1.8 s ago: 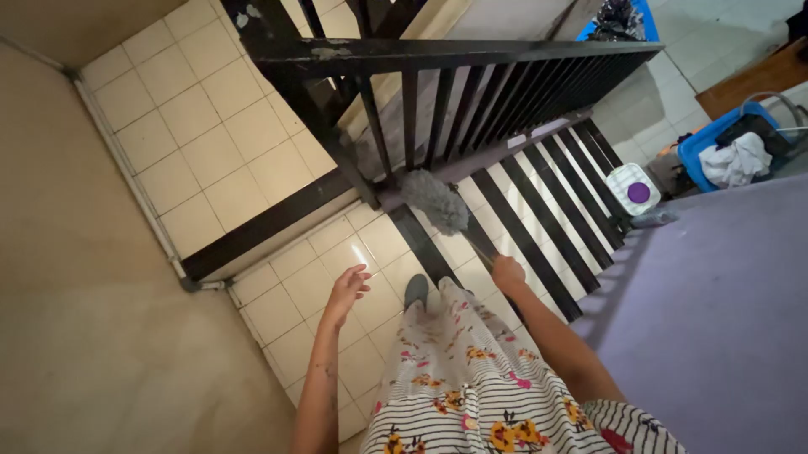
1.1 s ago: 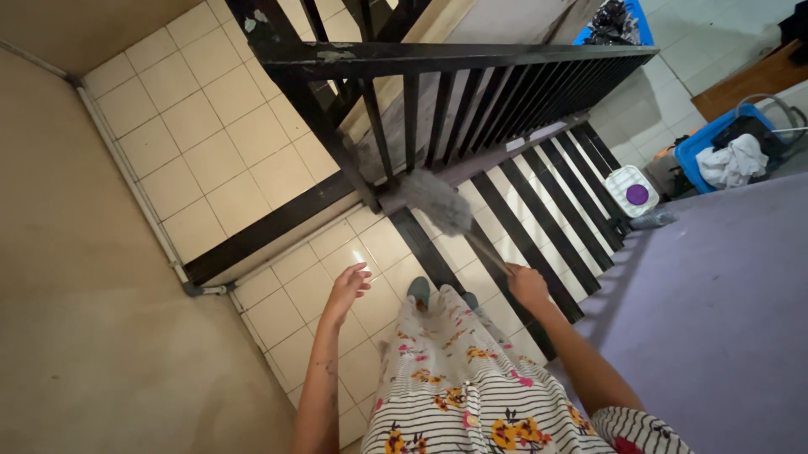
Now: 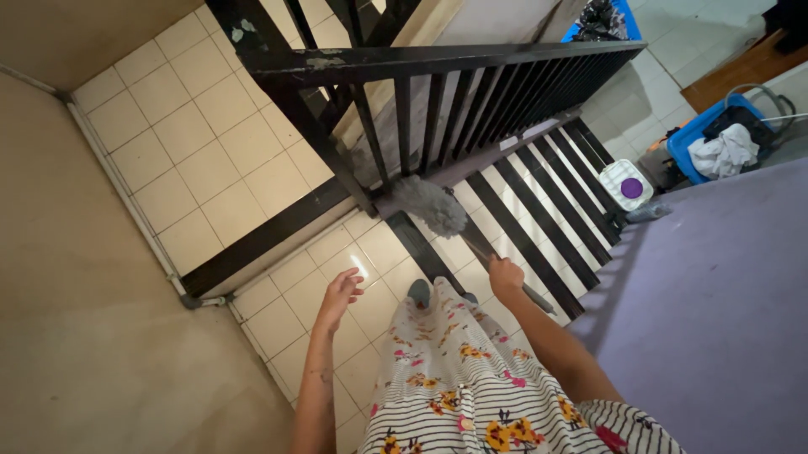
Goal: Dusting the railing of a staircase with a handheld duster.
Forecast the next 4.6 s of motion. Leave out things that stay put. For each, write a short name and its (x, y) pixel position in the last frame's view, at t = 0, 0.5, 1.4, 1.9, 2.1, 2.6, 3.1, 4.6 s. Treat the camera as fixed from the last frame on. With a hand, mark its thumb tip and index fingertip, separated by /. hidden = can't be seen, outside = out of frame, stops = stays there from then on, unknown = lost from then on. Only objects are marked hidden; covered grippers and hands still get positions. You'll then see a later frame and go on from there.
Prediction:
grey fluffy duster with long handle: (439, 212) (460, 228) (424, 215) (430, 213) (429, 215) (431, 215) (427, 207) (420, 200)
right hand: (495, 263)/(494, 256) (521, 287)/(516, 276) (471, 268)/(467, 269) (488, 265)/(492, 266) (481, 269)/(484, 277) (477, 275)/(481, 275) (475, 261)/(468, 270) (491, 260)/(496, 262)

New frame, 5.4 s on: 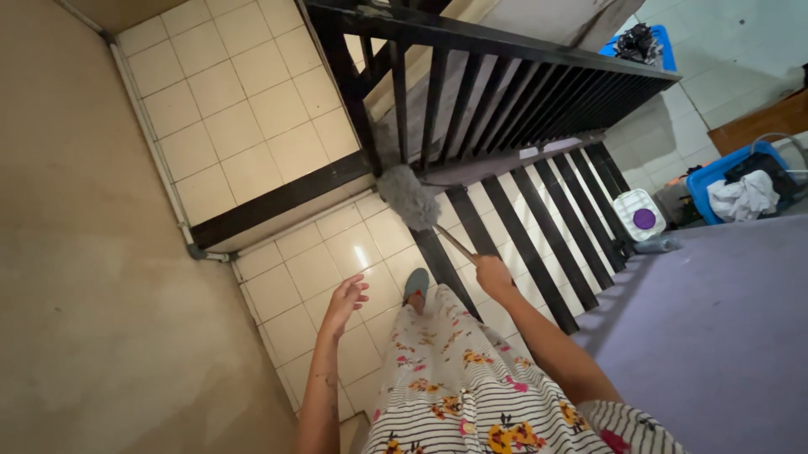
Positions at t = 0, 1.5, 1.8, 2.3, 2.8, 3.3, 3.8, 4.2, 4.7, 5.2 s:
grey fluffy duster with long handle: (415, 206) (448, 228) (487, 255) (420, 234) (488, 227) (432, 239) (419, 236) (435, 220) (496, 214) (384, 222)
left hand: (360, 283)/(364, 274) (359, 282)/(364, 273) (359, 283)/(363, 274) (375, 274)/(381, 266) (350, 282)/(356, 273) (344, 280)/(351, 271) (341, 283)/(348, 274) (354, 287)/(357, 276) (351, 312)/(352, 299) (350, 308)/(352, 296)
right hand: (476, 267)/(472, 255) (504, 282)/(501, 272) (539, 300)/(535, 297) (500, 286)/(495, 277) (519, 284)/(520, 281) (512, 299)/(507, 288) (490, 282)/(484, 274) (511, 264)/(515, 267) (547, 262)/(549, 264) (492, 267)/(483, 255)

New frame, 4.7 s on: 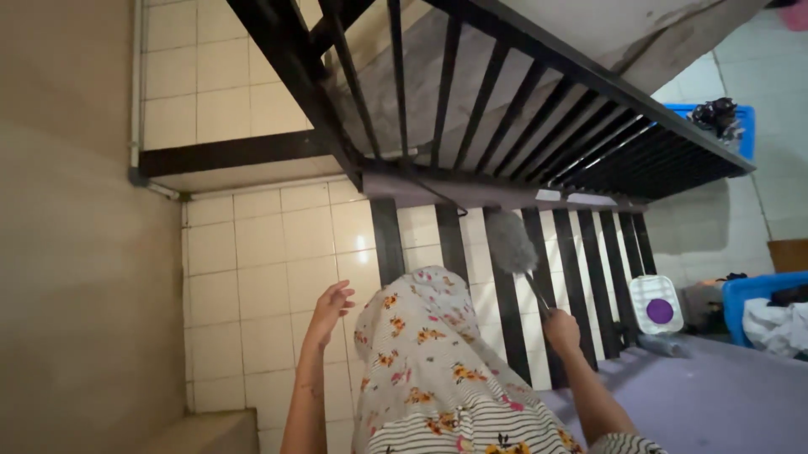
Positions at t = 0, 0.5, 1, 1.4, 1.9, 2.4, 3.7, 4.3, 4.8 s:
grey fluffy duster with long handle: (514, 250) (405, 218) (498, 249) (467, 221) (445, 212) (437, 205) (458, 230) (527, 249) (448, 215)
left hand: (344, 290)/(350, 279) (345, 286)/(351, 276) (343, 278)/(350, 270) (352, 265)/(358, 256) (342, 273)/(349, 263) (333, 277)/(339, 270) (378, 259)/(383, 252) (378, 264)/(383, 255) (370, 264)/(377, 256)
right hand: (547, 313)/(548, 315) (494, 297)/(489, 282) (519, 297)/(519, 295) (528, 306)/(528, 298) (503, 288)/(503, 278) (494, 270)/(495, 273) (530, 317)/(524, 305) (560, 329)/(562, 322) (514, 303)/(511, 291)

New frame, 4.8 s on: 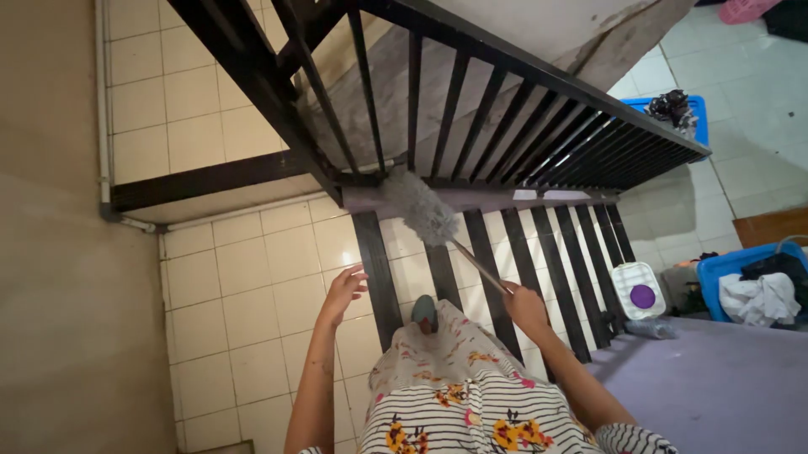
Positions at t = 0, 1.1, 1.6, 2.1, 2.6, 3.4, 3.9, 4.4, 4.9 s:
grey fluffy duster with long handle: (429, 216) (414, 193) (427, 213) (444, 228) (484, 248) (420, 204) (414, 197) (432, 211) (455, 233)
left hand: (359, 273)/(365, 264) (344, 284)/(349, 276) (349, 278)/(355, 269) (356, 279)/(361, 270) (356, 279)/(361, 271) (349, 283)/(355, 274) (342, 286)/(347, 278) (352, 274)/(359, 266) (357, 273)/(362, 264)
right hand: (503, 293)/(499, 281) (458, 231)/(460, 229) (496, 278)/(487, 263) (523, 295)/(515, 282) (541, 307)/(538, 301) (485, 255)/(477, 249) (459, 238)/(460, 241) (499, 271)/(494, 263) (528, 285)/(524, 276)

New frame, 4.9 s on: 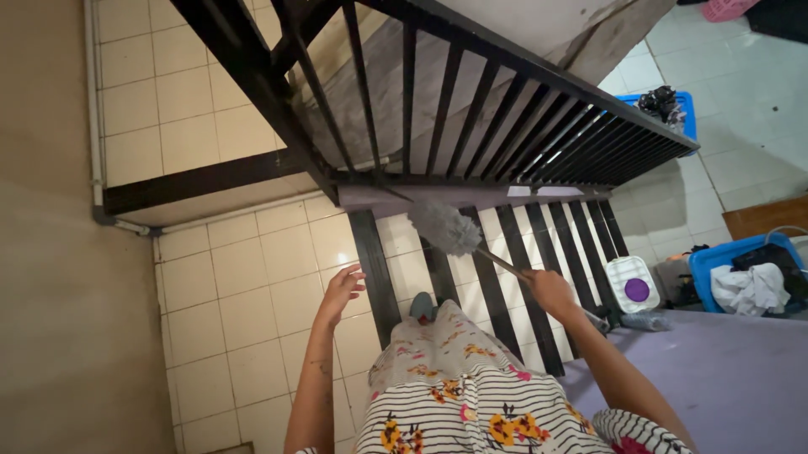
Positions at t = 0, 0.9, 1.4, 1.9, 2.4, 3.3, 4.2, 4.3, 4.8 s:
grey fluffy duster with long handle: (453, 231) (405, 199) (399, 193) (390, 186) (400, 206) (449, 244) (430, 207) stops
left hand: (357, 273)/(362, 264) (362, 279)/(368, 270) (364, 276)/(371, 267) (372, 269)/(376, 263) (378, 266)/(382, 259) (362, 276)/(367, 268) (357, 278)/(362, 270) (354, 280)/(359, 271) (350, 286)/(357, 278)
right hand: (527, 280)/(522, 272) (493, 257)/(482, 239) (465, 234)/(467, 228) (444, 229)/(446, 220) (470, 268)/(467, 262) (538, 299)/(531, 293) (485, 281)/(478, 259) (473, 281)/(468, 257) (462, 270)/(462, 269)

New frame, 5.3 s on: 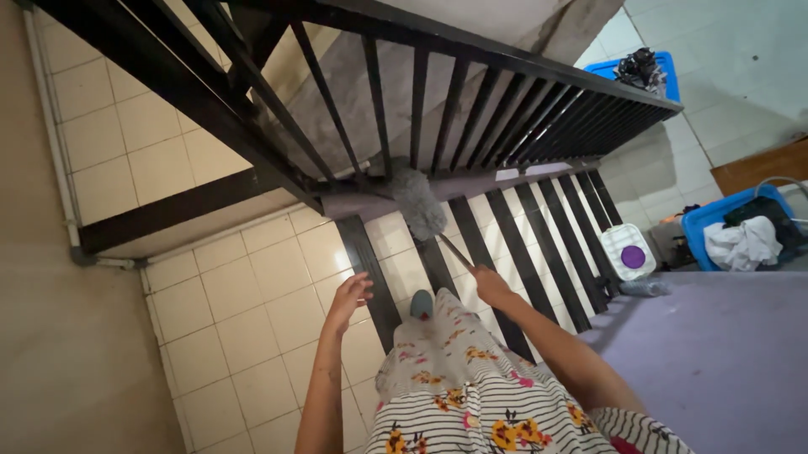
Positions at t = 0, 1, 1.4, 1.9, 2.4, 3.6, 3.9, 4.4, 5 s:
grey fluffy duster with long handle: (422, 211) (427, 201) (417, 195) (409, 186) (427, 206) (428, 199) (426, 206) (425, 206) (429, 212)
left hand: (364, 279)/(369, 271) (362, 277)/(367, 269) (354, 289)/(360, 280) (349, 291)/(354, 283) (348, 286)/(354, 279) (362, 279)/(367, 271) (368, 275)/(373, 268) stops
right hand: (481, 280)/(469, 264) (492, 276)/(479, 255) (461, 252)/(457, 245) (436, 228)/(434, 225) (484, 270)/(485, 266) (481, 269)/(491, 272) (484, 266)/(480, 279) (478, 278)/(473, 286) (485, 284)/(495, 278)

